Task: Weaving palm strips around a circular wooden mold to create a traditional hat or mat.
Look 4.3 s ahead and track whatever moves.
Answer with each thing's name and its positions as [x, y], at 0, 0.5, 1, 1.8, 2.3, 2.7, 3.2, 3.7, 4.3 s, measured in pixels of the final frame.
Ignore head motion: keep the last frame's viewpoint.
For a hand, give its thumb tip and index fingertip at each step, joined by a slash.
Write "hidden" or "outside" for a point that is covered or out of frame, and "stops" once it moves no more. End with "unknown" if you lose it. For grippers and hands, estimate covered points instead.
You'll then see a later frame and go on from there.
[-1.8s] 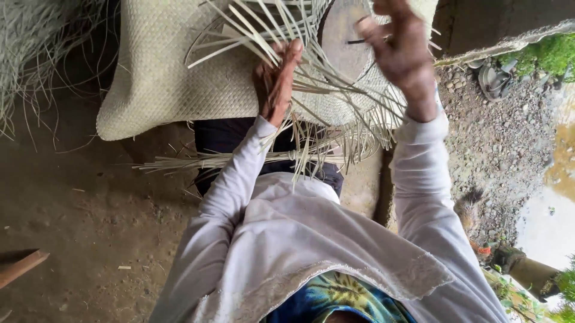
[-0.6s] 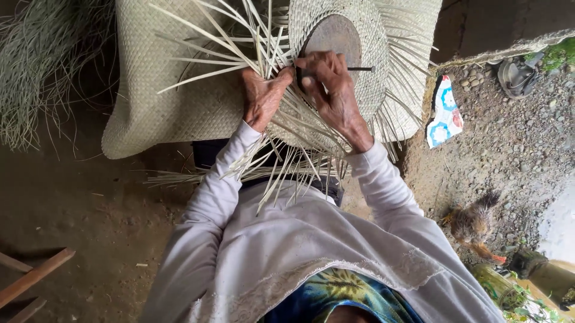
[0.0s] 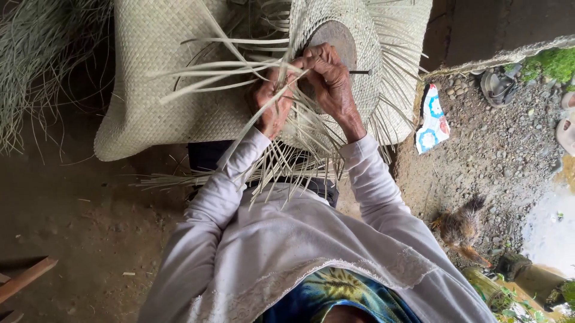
woven palm hat on round wooden mold: [330, 56] [326, 62] [330, 57] [327, 70] [322, 74] [326, 70] [337, 71] stops
left hand: [279, 85]/[285, 70] [261, 75]/[270, 55] [298, 82]/[285, 95] [251, 100]/[247, 106] [257, 118]/[260, 119] [258, 115]/[257, 120] [256, 114]/[256, 116] [261, 120]/[258, 120] [253, 112]/[255, 125]
right hand: [306, 63]/[308, 60] [292, 60]/[280, 53] [278, 97]/[269, 94] [227, 160]/[218, 165] [285, 93]/[272, 87] [268, 110]/[268, 99] [257, 112]/[267, 113] [275, 112]/[280, 118] [267, 107]/[276, 109]

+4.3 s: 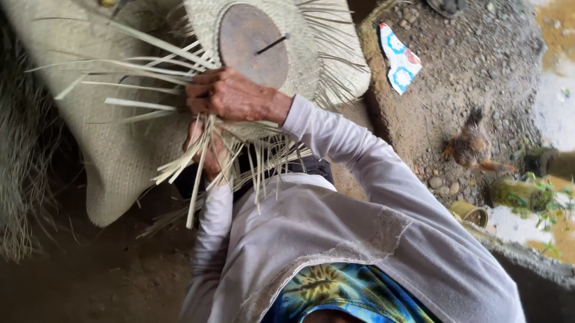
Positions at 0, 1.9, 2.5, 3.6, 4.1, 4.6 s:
woven palm hat on round wooden mold: [253, 48] [237, 52] [231, 54] [242, 47] [237, 49] [230, 56]
left hand: [199, 122]/[206, 134] [210, 109]/[203, 101] [190, 108]/[200, 107] [204, 100]/[203, 93] [201, 110]/[211, 93] [192, 96]/[189, 90]
right hand: [191, 111]/[203, 109] [174, 95]/[184, 92] [203, 85]/[200, 84] [199, 80]/[202, 80] [177, 87]/[189, 78] [178, 89]/[183, 82]

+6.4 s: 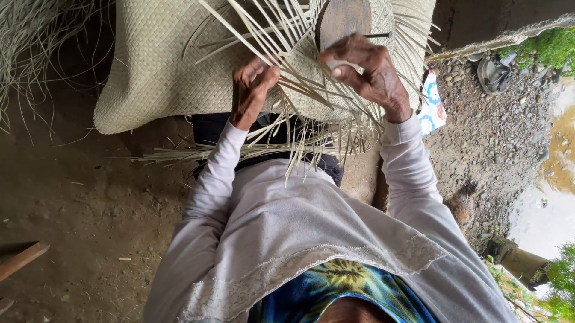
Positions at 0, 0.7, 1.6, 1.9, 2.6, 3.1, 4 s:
left hand: [276, 71]/[273, 62] [278, 79]/[277, 81] [277, 75]/[282, 75] [279, 74]/[274, 86] [284, 70]/[278, 82] [282, 66]/[278, 80] [281, 59]/[278, 72]
right hand: [332, 68]/[333, 62] [271, 73]/[274, 55] [287, 80]/[277, 77] [273, 59]/[282, 55] [291, 60]/[285, 59] [275, 56]/[286, 53] [299, 41]/[293, 47]

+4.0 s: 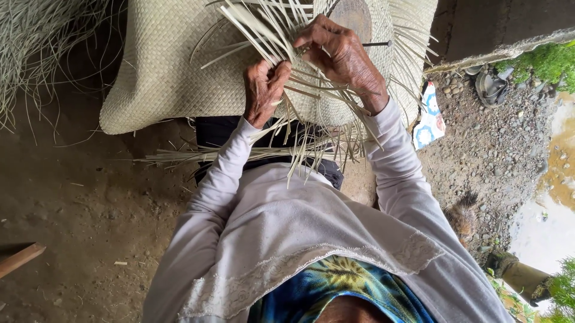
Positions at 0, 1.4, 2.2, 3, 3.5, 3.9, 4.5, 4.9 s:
woven palm hat on round wooden mold: [347, 38] [293, 30] [296, 27] [295, 25] [295, 22] [298, 13] [311, 10] [313, 24]
left hand: [286, 62]/[283, 75] [234, 19]/[236, 43] [171, 6]/[174, 15] [188, 10]/[187, 6] [281, 5]/outside [244, 5]/outside outside outside/[259, 4]
right hand: [304, 45]/[298, 50] [300, 105]/[291, 109] [292, 102]/[286, 104] [291, 103]/[286, 103] [290, 103]/[284, 104] [292, 97]/[285, 97] [295, 101]/[289, 101] [297, 105]/[292, 104]

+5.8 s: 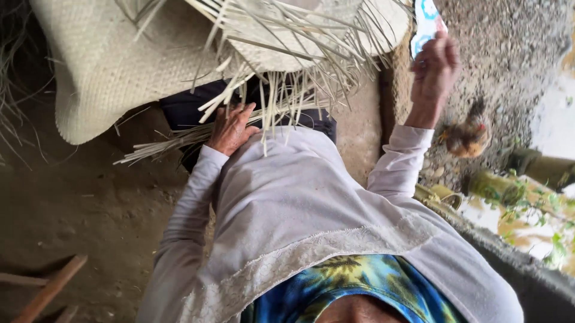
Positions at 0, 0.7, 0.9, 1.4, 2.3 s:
single palm strip: hidden hidden [385, 82] [363, 88] [233, 124]
left hand: [254, 130]/[252, 110] [253, 126]/[251, 127] [250, 126]/[249, 130] [225, 200]/[230, 171] [76, 186]/[69, 151]
right hand: [434, 37]/[431, 39] [406, 58]/[403, 57] [525, 72]/[523, 52] [513, 95]/[467, 91] [454, 86]/[418, 95]

